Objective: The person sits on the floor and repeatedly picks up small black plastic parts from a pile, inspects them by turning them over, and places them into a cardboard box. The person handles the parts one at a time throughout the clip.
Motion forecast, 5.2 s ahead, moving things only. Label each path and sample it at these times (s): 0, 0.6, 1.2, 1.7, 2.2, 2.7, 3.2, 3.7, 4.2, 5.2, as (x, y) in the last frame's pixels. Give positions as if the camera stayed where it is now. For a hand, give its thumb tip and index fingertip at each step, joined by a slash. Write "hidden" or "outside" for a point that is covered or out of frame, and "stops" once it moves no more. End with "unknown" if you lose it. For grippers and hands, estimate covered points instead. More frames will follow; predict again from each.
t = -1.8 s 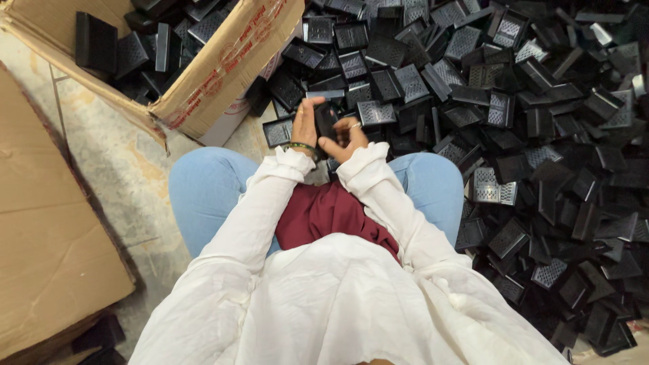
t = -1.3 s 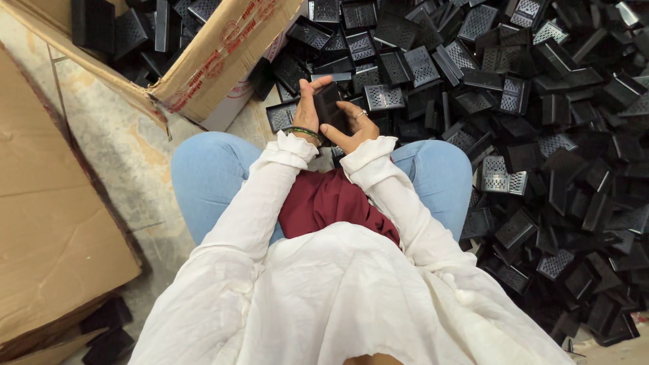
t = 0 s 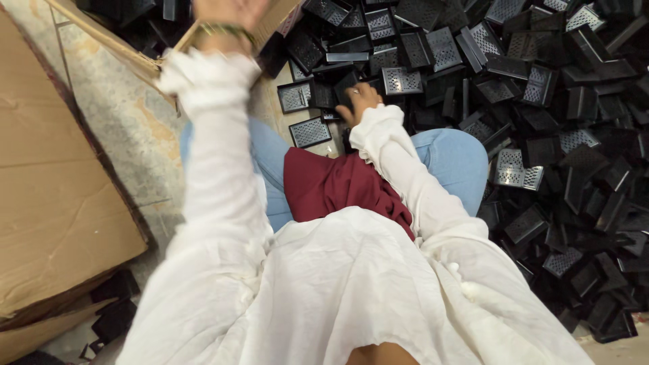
black perforated plastic part: (295, 96) (302, 83) (318, 63) (292, 68) (338, 79) (329, 87) (326, 83) (353, 58) hidden hidden
black perforated plastic part: (348, 89) (382, 80) (388, 74) (388, 74) (388, 74) (388, 74) (388, 74) (388, 74) (388, 74) hidden
right hand: (339, 106)/(347, 86) (372, 98)/(389, 73) (327, 77)/(326, 76) (344, 66)/(342, 44) (337, 96)/(350, 69) (328, 109)/(337, 85) (344, 99)/(342, 86) (373, 81)/(375, 74) (383, 119)/(377, 113) (359, 152)/(349, 143)

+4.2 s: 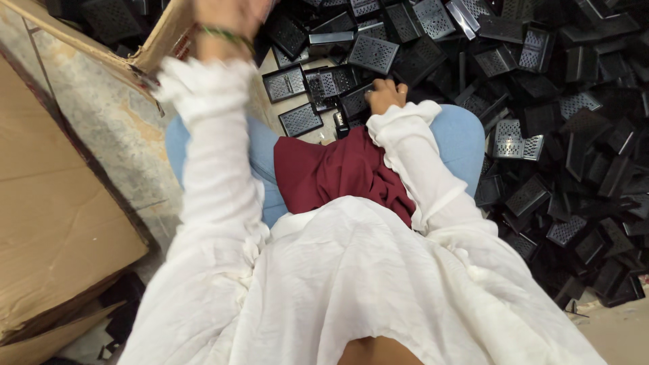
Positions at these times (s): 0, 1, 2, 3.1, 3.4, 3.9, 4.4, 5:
black perforated plastic part: hidden (291, 65) (321, 92) (320, 73) (321, 75) (322, 65) hidden hidden
left hand: outside (290, 39)/(272, 24) (307, 40)/(339, 64) (281, 39)/(319, 39) (316, 51)/(320, 36) (305, 33)/(317, 42) outside (303, 66)/(290, 9)
right hand: (375, 100)/(368, 93) (353, 136)/(342, 127) (362, 76)/(363, 67) (315, 97)/(325, 70) (315, 100)/(325, 69) (342, 75)/(344, 66) (331, 86)/(330, 78) (338, 67)/(339, 59)

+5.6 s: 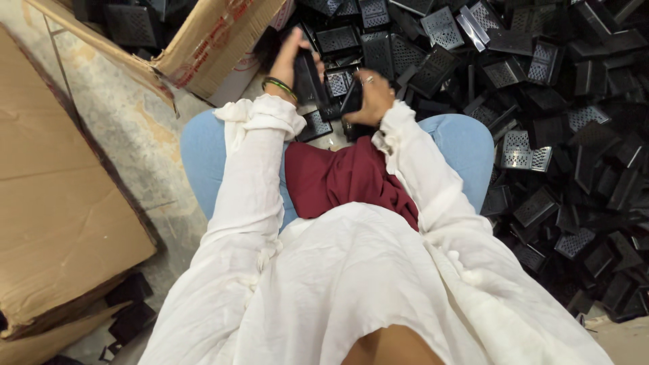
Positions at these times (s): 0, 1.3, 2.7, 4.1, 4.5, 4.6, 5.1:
black perforated plastic part: hidden hidden (337, 68) (331, 54) (257, 28) (237, 21) outside
black perforated plastic part: hidden hidden hidden hidden (305, 127) (303, 129) (352, 100)
left hand: (299, 29)/(310, 45) (320, 66)/(288, 48) (308, 39)/(344, 43) (323, 37)/(328, 45) unknown
right hand: (346, 122)/(355, 73) (372, 81)/(377, 64) (334, 91)/(348, 67) (359, 72)/(354, 64) (317, 135)/(306, 124) (313, 141)/(296, 125) (354, 121)/(357, 96)

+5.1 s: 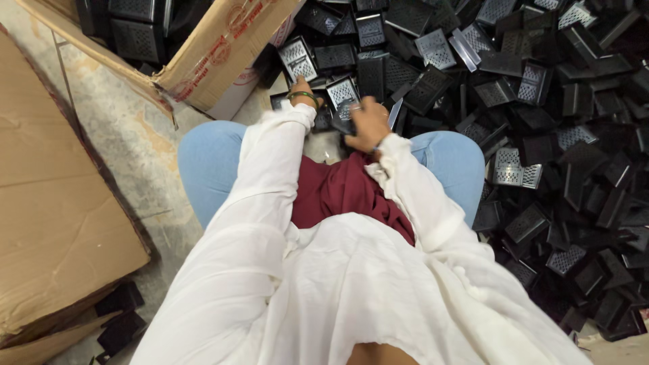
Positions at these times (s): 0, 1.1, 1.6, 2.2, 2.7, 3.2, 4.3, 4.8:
black perforated plastic part: (347, 117) (333, 97) (360, 89) (314, 91) (310, 87) (284, 80) (288, 80) (320, 92)
left hand: (323, 96)/(302, 72) (322, 73)/(318, 58) (340, 117)/(315, 50) (272, 58)/(316, 53) (288, 51)/(314, 52) (283, 47)/(284, 50) (243, 45)/(281, 41) (281, 54)/(321, 54)
right hand: (348, 137)/(352, 112) (331, 109)/(343, 85) (350, 106)/(362, 79) (347, 103)/(356, 78) (340, 115)/(346, 87) (342, 117)/(346, 92) (334, 98)/(328, 90) (342, 93)/(347, 75)

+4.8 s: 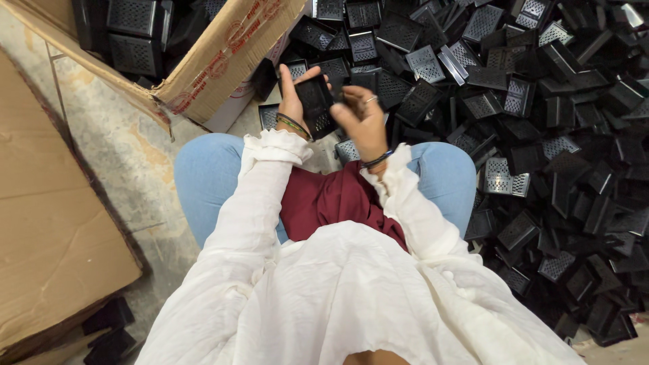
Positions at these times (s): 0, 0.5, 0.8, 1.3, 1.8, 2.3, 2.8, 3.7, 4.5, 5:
black perforated plastic part: hidden hidden hidden hidden hidden (311, 105) (291, 96) (322, 105) (321, 103) (316, 106)
left hand: (279, 68)/(318, 68) (294, 75)/(327, 74) (301, 81)/(326, 75) (304, 68)/(324, 68) outside/(232, 3) (304, 67)/(293, 68) (274, 63)/(276, 64) (311, 78)/(326, 87) (323, 89)/(322, 72) (312, 87)/(322, 71)
right hand: (340, 105)/(343, 89) (323, 120)/(331, 98) (322, 122)/(330, 98) (345, 108)/(338, 103) (334, 127)/(341, 117) (348, 108)/(344, 102) (316, 95)/(338, 71) (327, 129)/(334, 102) (316, 128)/(324, 103) (339, 120)/(334, 111)

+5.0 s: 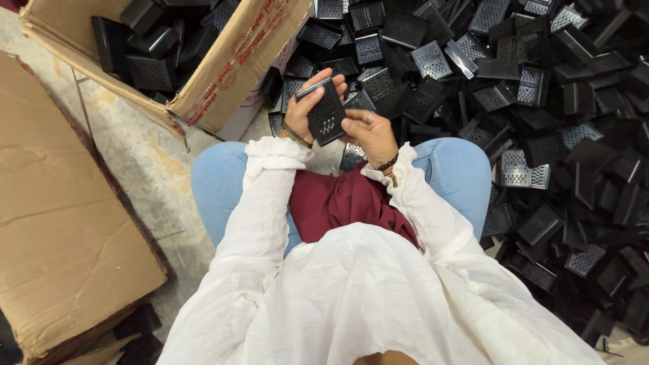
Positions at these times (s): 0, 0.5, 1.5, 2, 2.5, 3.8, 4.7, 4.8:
black perforated plastic part: (324, 109) (349, 121) hidden hidden hidden hidden hidden hidden
black perforated plastic part: hidden hidden (326, 116) (317, 122) (317, 124) (348, 99) (341, 112) (341, 116)
black plastic cover: hidden hidden hidden hidden (417, 76) hidden (359, 80) (348, 87)
left hand: (320, 91)/(329, 74) (352, 123)/(348, 110) (323, 82)/(326, 76) (317, 81)/(314, 81) (322, 87)/(315, 85) (344, 90)/(336, 91) (345, 84)/(347, 96) (349, 91)/(353, 95)
right hand: (348, 122)/(343, 113) (368, 105)/(364, 100) (334, 127)/(330, 135) (397, 95)/(428, 69) (413, 67)/(435, 44) (364, 101)/(369, 89) (356, 102)/(364, 83) (350, 107)/(360, 87)

